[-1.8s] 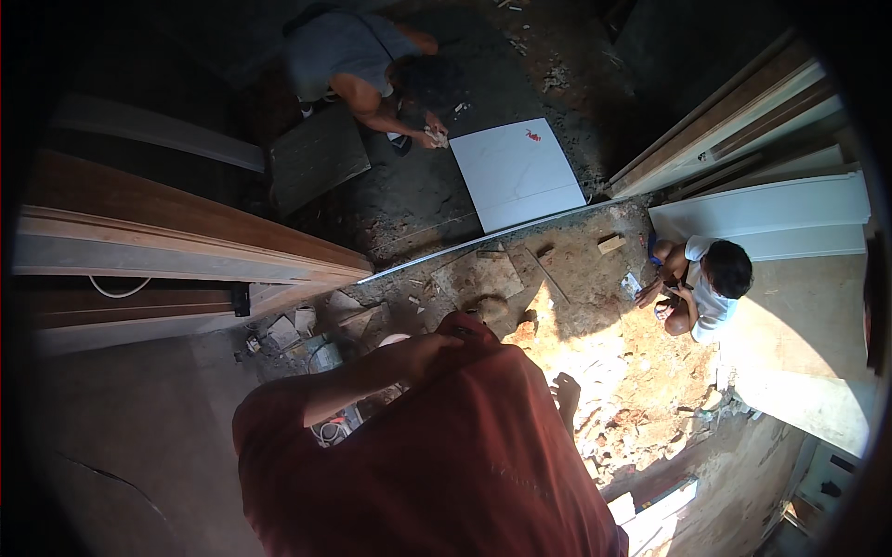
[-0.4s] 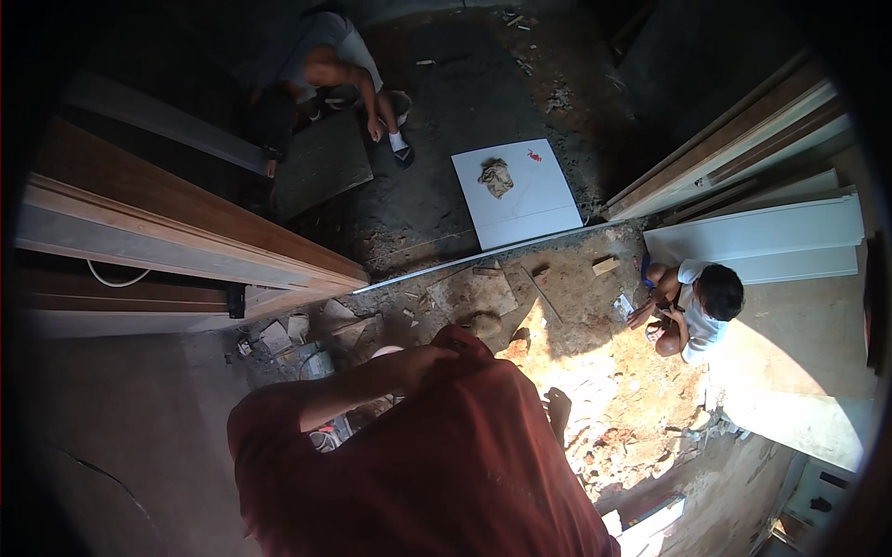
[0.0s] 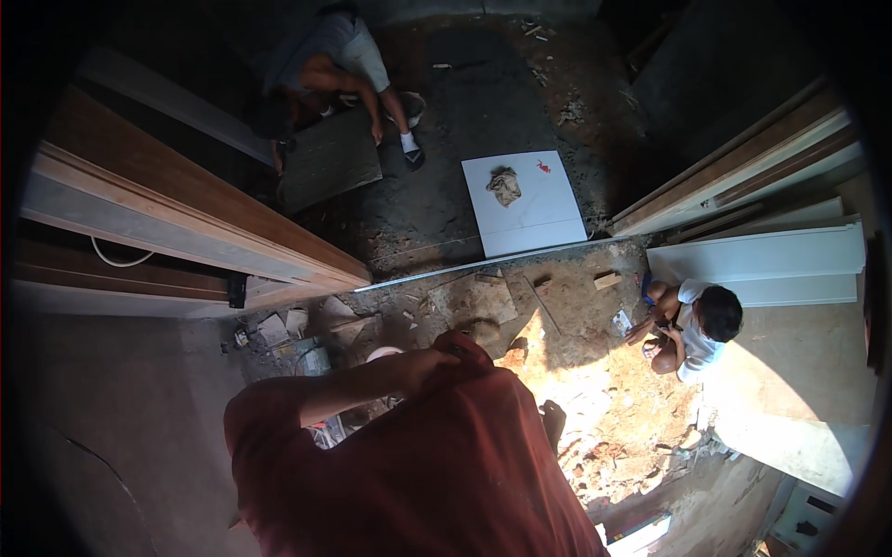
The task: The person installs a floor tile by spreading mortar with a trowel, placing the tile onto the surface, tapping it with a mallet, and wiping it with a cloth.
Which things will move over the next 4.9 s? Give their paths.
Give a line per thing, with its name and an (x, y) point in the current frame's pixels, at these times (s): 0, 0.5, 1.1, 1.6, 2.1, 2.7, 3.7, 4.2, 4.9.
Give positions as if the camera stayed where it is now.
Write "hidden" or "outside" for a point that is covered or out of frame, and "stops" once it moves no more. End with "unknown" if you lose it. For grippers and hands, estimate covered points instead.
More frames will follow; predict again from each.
large white floor tile with mortar-coated back: (329, 160) (321, 155) (265, 102) (303, 126) (292, 125) (256, 83) (250, 20) (254, 2) outside

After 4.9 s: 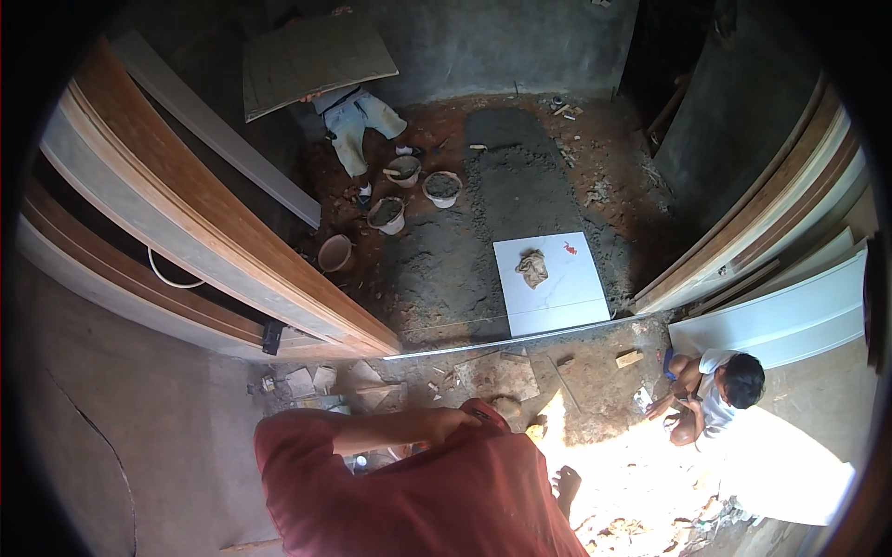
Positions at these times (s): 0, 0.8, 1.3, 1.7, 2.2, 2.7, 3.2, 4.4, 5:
large white floor tile with mortar-coated back: (316, 61) (394, 30) (404, 32) (405, 32) (419, 34) (446, 51) (475, 89) (524, 174) (534, 201)

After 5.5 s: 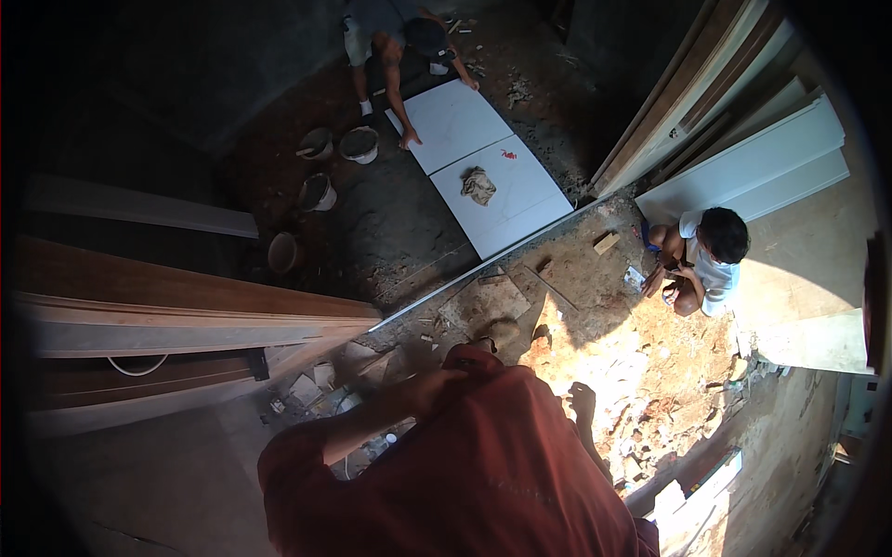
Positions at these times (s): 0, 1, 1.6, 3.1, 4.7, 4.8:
black rubber mallet: (385, 85) (385, 85) (385, 85) (385, 85) (439, 111) (462, 108)

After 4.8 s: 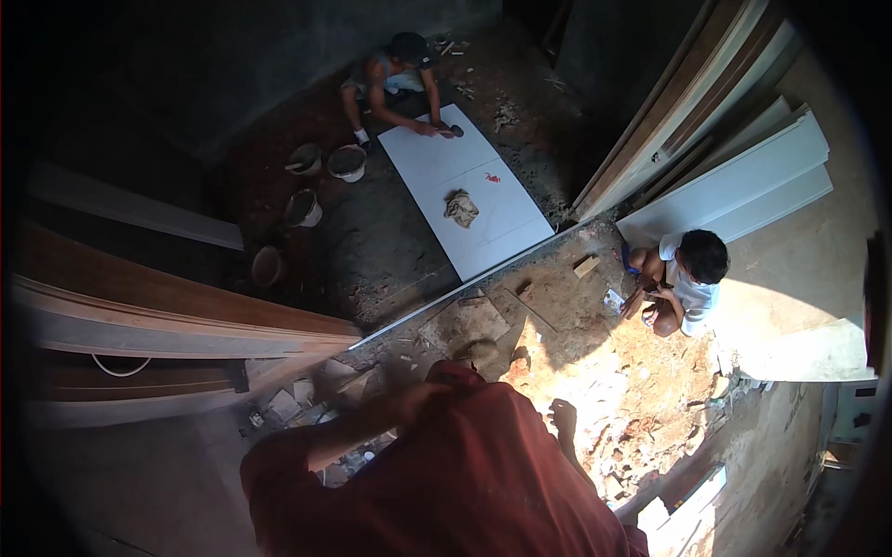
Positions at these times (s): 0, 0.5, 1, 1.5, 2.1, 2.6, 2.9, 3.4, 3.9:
black rubber mallet: (449, 131) (460, 145) (458, 144) (445, 144) (452, 150) (460, 144) (461, 141) (450, 151) (427, 150)

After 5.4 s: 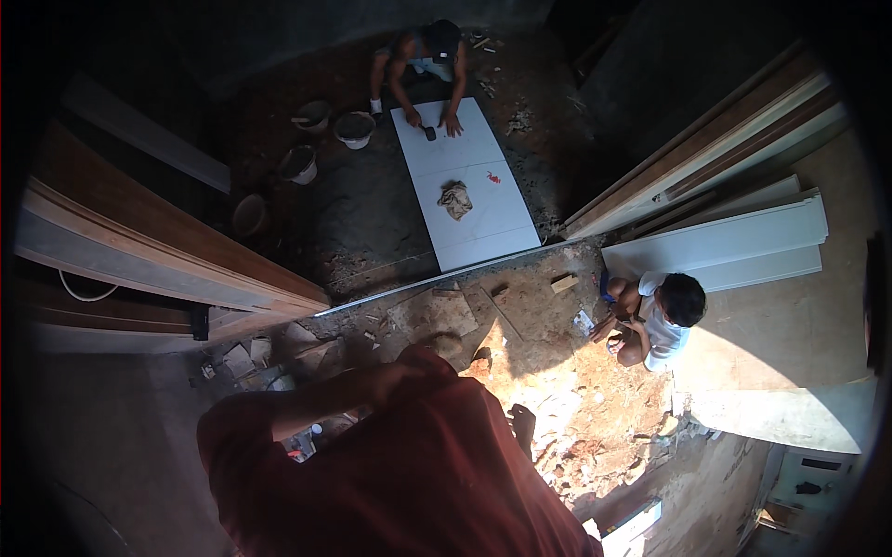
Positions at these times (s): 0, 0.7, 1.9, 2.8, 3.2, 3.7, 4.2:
crumpled beige cloth: (454, 199) (454, 199) (495, 141) (436, 165) (431, 170) (493, 156) (445, 163)

